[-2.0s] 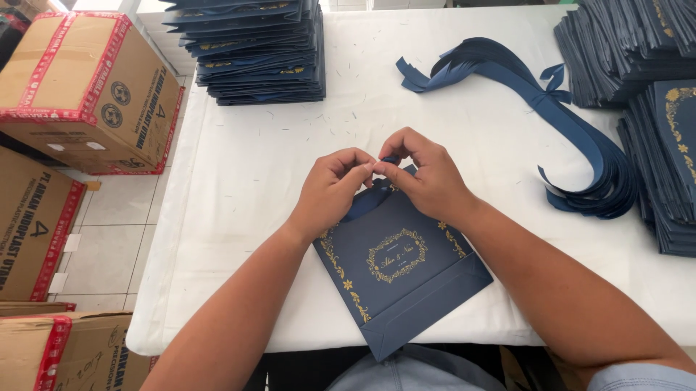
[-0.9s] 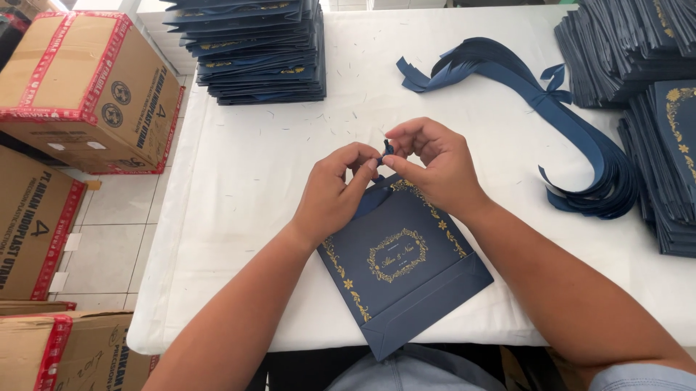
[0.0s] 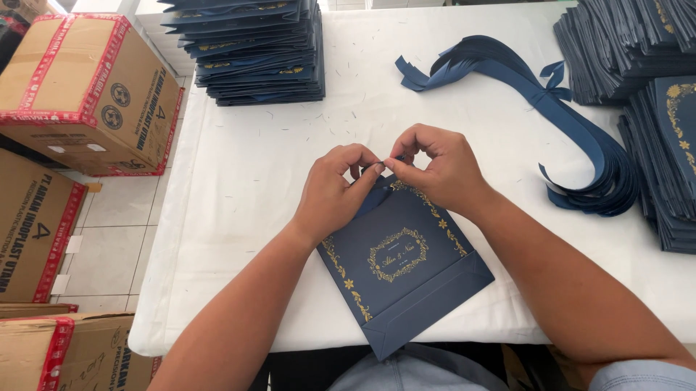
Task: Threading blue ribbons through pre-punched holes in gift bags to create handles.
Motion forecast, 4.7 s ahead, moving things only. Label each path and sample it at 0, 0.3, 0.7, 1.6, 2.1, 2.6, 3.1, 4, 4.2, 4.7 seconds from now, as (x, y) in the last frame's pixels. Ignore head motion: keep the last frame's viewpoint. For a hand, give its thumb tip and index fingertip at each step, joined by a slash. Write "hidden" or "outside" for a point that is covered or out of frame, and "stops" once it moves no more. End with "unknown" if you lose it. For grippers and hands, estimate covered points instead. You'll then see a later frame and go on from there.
navy gift bag with gold floral border: (399, 260) (399, 259) (401, 258) (404, 258) (455, 261) (443, 237) (459, 252) (439, 187) (433, 156) (388, 94)
blue satin ribbon: (375, 195) (375, 196) (380, 192) (384, 185) (448, 153) (450, 274) (447, 282) (444, 189) (440, 132) (374, 8)
left hand: (379, 165)/(380, 170) (382, 163)/(382, 170) (384, 167)/(386, 179) (385, 169)/(375, 153) (394, 212)/(387, 207) (373, 294)/(405, 296) (381, 312)/(411, 314) (384, 188)/(363, 131) (378, 169)/(374, 152) (335, 145)/(350, 131)
right hand: (390, 159)/(393, 158) (390, 157)/(390, 149) (394, 176)/(394, 167) (405, 154)/(403, 149) (494, 100)/(496, 91) (459, 253)/(449, 252) (467, 364)/(457, 295) (507, 180)/(513, 165) (499, 144)/(497, 140) (440, 159)/(421, 145)

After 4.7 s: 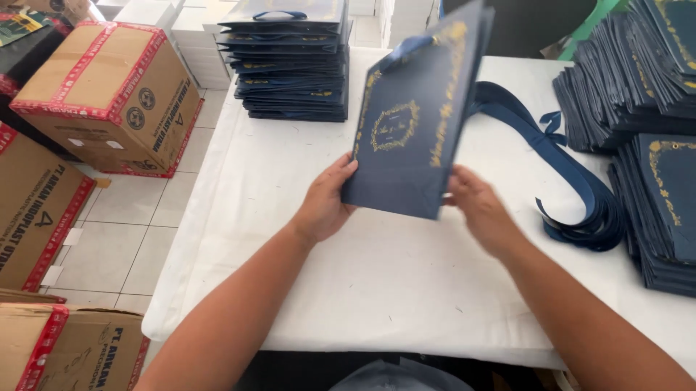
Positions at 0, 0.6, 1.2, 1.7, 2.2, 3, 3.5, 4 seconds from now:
navy gift bag with gold floral border: (408, 122) outside (283, 19) (278, 23) (310, 16) stops
blue satin ribbon: (405, 51) (340, 11) outside outside outside outside outside hidden
navy gift bag with gold floral border: (672, 190) (672, 190) (672, 190) (672, 190) (672, 190) (676, 173) (461, 226) (440, 244)
left hand: (357, 160)/(371, 151) (364, 169)/(383, 182) (372, 174)/(381, 188) (372, 173)/(382, 187) (376, 181)/(386, 189) (340, 180)/(355, 185) (389, 213)/(389, 165) (393, 259)/(413, 235)
right hand: (449, 182)/(432, 169) outside (311, 15)/(321, 4) (271, 47)/(283, 25) (311, 46)/(324, 27) (618, 203)/(665, 172) (391, 297)/(411, 252) (541, 163)/(568, 162)

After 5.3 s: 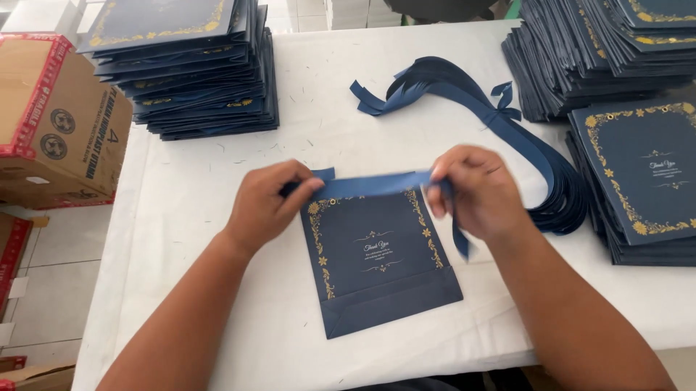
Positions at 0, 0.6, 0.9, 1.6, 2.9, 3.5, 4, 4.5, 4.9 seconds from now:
blue satin ribbon: (381, 185) (426, 174) (415, 183) (438, 203) (436, 191) (431, 175) stops
left hand: (325, 184)/(316, 187) (385, 232)/(365, 176) (358, 203)/(336, 150) (371, 212)/(369, 205) (362, 207)/(367, 199) (365, 205)/(365, 193) (364, 209)/(365, 200) (363, 212)/(365, 206) (361, 211)/(365, 207)
right hand: (447, 167)/(433, 174) (377, 211)/(383, 209) (389, 203)/(383, 211) (376, 211)/(361, 197) (373, 207)/(374, 209) (379, 203)/(374, 206) (374, 207)/(370, 209) stops

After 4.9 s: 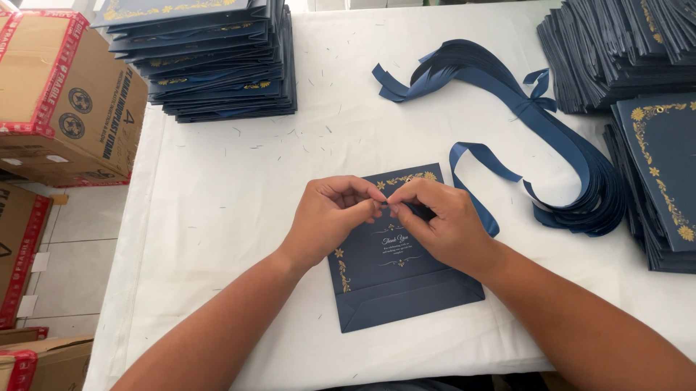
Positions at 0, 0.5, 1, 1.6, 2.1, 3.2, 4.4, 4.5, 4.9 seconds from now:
navy gift bag with gold floral border: (398, 249) (398, 249) (398, 249) (398, 249) (398, 249) (398, 249) (398, 248) (397, 248) (399, 268)
left hand: (382, 204)/(386, 199) (383, 205)/(386, 198) (381, 206)/(387, 197) (385, 208)/(389, 201) (382, 204)/(386, 200) (388, 209)/(389, 193) (388, 199)/(381, 169) (378, 206)/(369, 164) (358, 219)/(356, 201)

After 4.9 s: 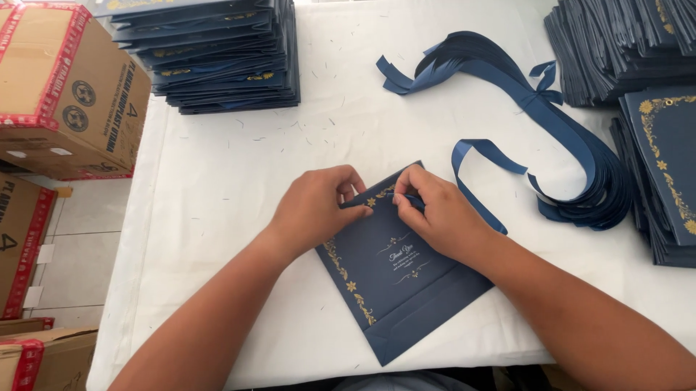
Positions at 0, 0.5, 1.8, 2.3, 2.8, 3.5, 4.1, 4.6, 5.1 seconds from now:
navy gift bag with gold floral border: (402, 261) (400, 269) (410, 279) (411, 279) (411, 279) (409, 276) (410, 275) (413, 270) (421, 275)
blue satin ribbon: (459, 172) (457, 166) (459, 176) (458, 176) (457, 177) (459, 178) (409, 209) (425, 199) (422, 213)
left hand: (362, 211)/(359, 193) (362, 206)/(373, 195) (380, 211)/(386, 177) (381, 213)/(385, 175) (380, 213)/(385, 174) (379, 206)/(385, 166) (318, 154)/(314, 122) (375, 225)/(373, 231) (372, 165)/(397, 220)
right hand: (395, 195)/(401, 198) (402, 192)/(408, 194) (390, 209)/(399, 212) (391, 210)/(399, 214) (391, 211)/(398, 213) (388, 208)/(385, 189) (390, 211)/(396, 186) (406, 202)/(398, 174) (412, 248)/(379, 183)

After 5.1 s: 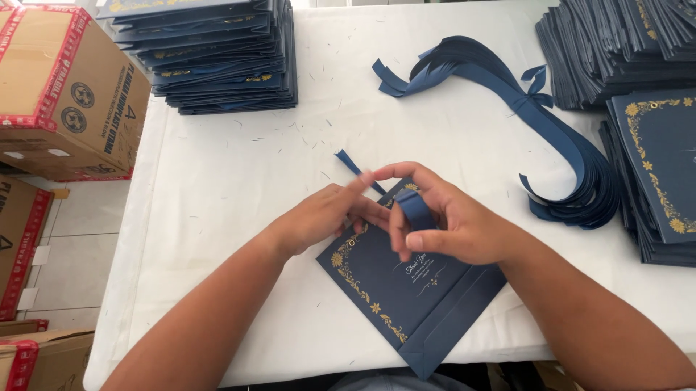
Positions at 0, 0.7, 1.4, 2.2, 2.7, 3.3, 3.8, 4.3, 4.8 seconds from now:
navy gift bag with gold floral border: (415, 272) (414, 279) (403, 272) (407, 252) stops
blue satin ribbon: (415, 210) (326, 291) (306, 289) (362, 219) (365, 252) (415, 280) (408, 259) stops
left hand: (367, 163)/(392, 218) (365, 217)/(385, 194) (370, 222)/(365, 229) (358, 227)/(348, 224) (331, 230)/(320, 213) (398, 243)/(370, 221) (391, 216)/(369, 187) (383, 196)/(371, 190) (382, 189)/(375, 185)
right hand: (405, 243)/(374, 181) (431, 170)/(417, 170) (398, 185)/(401, 177) (375, 223)/(375, 220) (423, 263)/(378, 202) (369, 228)/(378, 222) (385, 199)/(393, 201) (380, 198)/(385, 198) (384, 193)/(389, 185)

